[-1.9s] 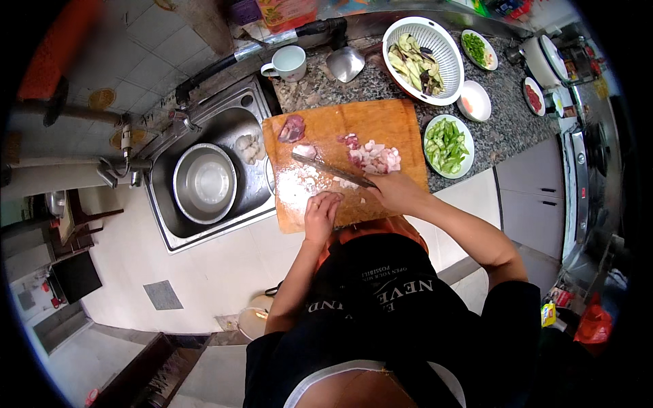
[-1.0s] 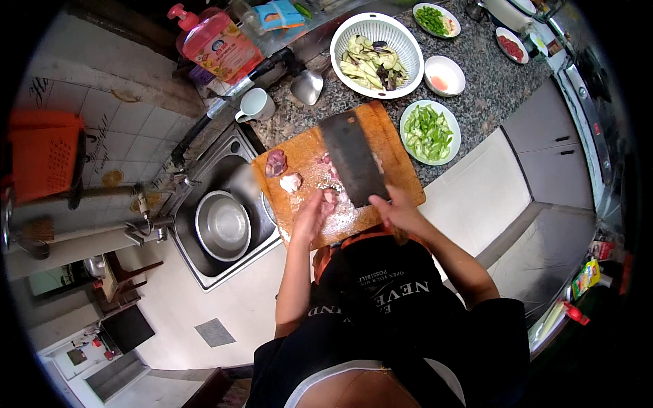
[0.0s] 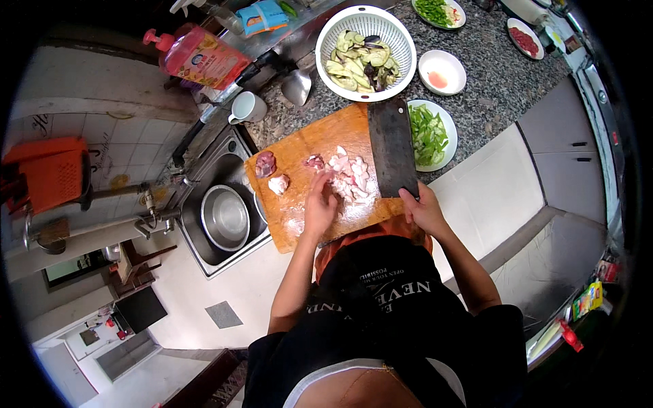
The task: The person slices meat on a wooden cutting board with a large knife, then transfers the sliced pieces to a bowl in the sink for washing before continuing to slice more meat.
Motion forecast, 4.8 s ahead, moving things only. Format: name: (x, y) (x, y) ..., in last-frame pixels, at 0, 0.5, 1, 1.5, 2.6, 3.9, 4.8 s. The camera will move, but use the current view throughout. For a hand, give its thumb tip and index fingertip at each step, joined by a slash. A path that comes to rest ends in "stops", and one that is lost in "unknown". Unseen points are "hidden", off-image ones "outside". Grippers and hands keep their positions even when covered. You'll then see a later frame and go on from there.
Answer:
large steel cleaver: (393, 150) (382, 149) (374, 155) (377, 169) (330, 202) (310, 208) (294, 205)
white fatty pork chunk: (279, 185) (279, 185) (279, 185) hidden (305, 213) (312, 218) (315, 212)
left hand: (330, 196)/(332, 177) (343, 193)/(339, 186) (317, 215)/(311, 219) (300, 170)/(298, 154) (311, 213)/(306, 208) (330, 219)/(323, 208) (319, 212)/(314, 207)
right hand: (401, 191)/(400, 192) (397, 187)/(394, 181) (391, 194)/(391, 189) (388, 210)/(391, 203) (355, 226)/(358, 215) (341, 221)/(342, 214) (333, 208)/(327, 203)

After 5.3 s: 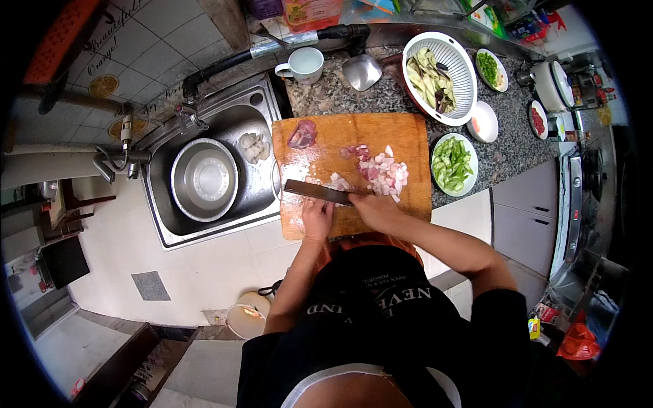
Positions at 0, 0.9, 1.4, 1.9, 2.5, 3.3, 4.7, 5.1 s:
large steel cleaver: (319, 192) (335, 193) (316, 181) (297, 182) (348, 196) (339, 192) (322, 171) (352, 182)
right hand: (363, 206)/(357, 199) (377, 207)/(368, 196) (355, 197)/(344, 186) (339, 199)/(331, 188) (389, 215)/(380, 205) (370, 210)/(366, 196) (350, 193)/(350, 184) (381, 210)/(381, 200)

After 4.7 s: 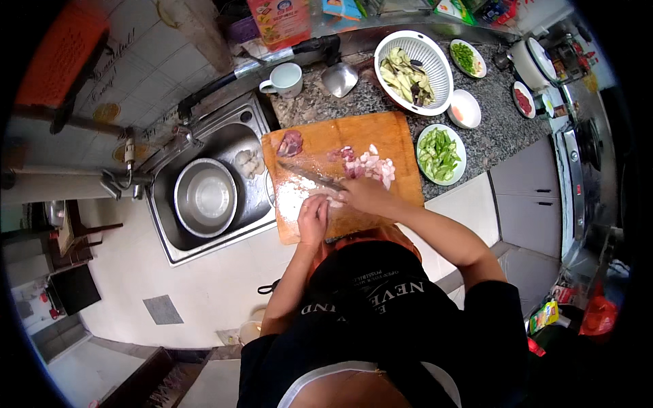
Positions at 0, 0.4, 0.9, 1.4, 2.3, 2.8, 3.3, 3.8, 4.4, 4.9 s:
large steel cleaver: (312, 176) (341, 183) (342, 196) (334, 198) (289, 179) (329, 197) (336, 188) (375, 178) (388, 181) (384, 181)
pile of pale fatty pork slices: (371, 167) (371, 167) (371, 167) (371, 167) (371, 167) (371, 167) (371, 167) (364, 182) stops
left hand: (326, 203)/(324, 198) (336, 202)/(332, 198) (330, 204)/(329, 199) (330, 204)/(327, 202) (326, 205)/(325, 203) (329, 205)/(327, 203) (327, 206)/(326, 204) (341, 202)/(332, 177) (353, 198)/(350, 172) (345, 189)/(343, 178)
right hand: (340, 195)/(341, 187) (371, 207)/(371, 198) (370, 216)/(372, 208) (367, 218)/(366, 210) (318, 194)/(316, 187) (361, 219)/(361, 211) (362, 209)/(362, 200) (395, 214)/(395, 204) (408, 213)/(409, 208) (410, 209)/(410, 205)

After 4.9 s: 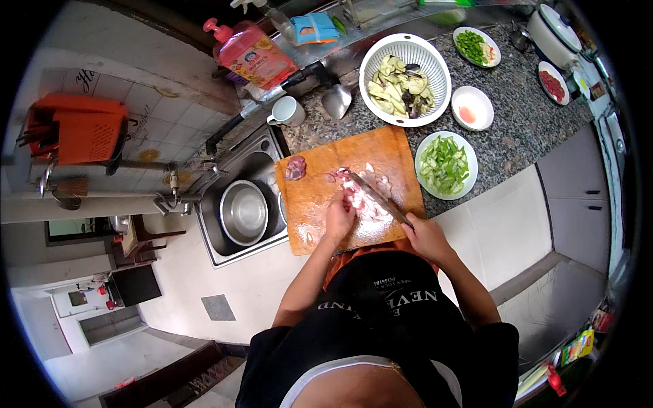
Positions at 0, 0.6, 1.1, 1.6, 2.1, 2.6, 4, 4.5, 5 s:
large steel cleaver: (379, 198) (373, 205) (383, 195) (390, 198) (389, 200) (369, 203) (329, 219) (308, 204) (292, 201)
dark red lean meat chunk: (295, 168) (293, 169) (298, 167) (298, 167) (305, 169) (299, 182) (322, 223) (325, 219) (322, 217)
small bunch of red meat slices: (340, 175) (340, 175) (340, 175) (344, 175) (322, 170) stops
left hand: (353, 205)/(351, 194) (289, 170)/(277, 163) (341, 200)/(342, 199) (344, 176)/(350, 167) (314, 169)/(308, 157) (301, 181)/(299, 176) (327, 220)/(325, 214) stops
right hand: (404, 226)/(408, 222) (396, 235)/(401, 230) (400, 232)/(406, 228) (406, 234)/(413, 234) (405, 236)/(412, 233) (391, 236)/(398, 231) (359, 242)/(357, 236) (339, 220)/(338, 216) (326, 219)/(324, 214)

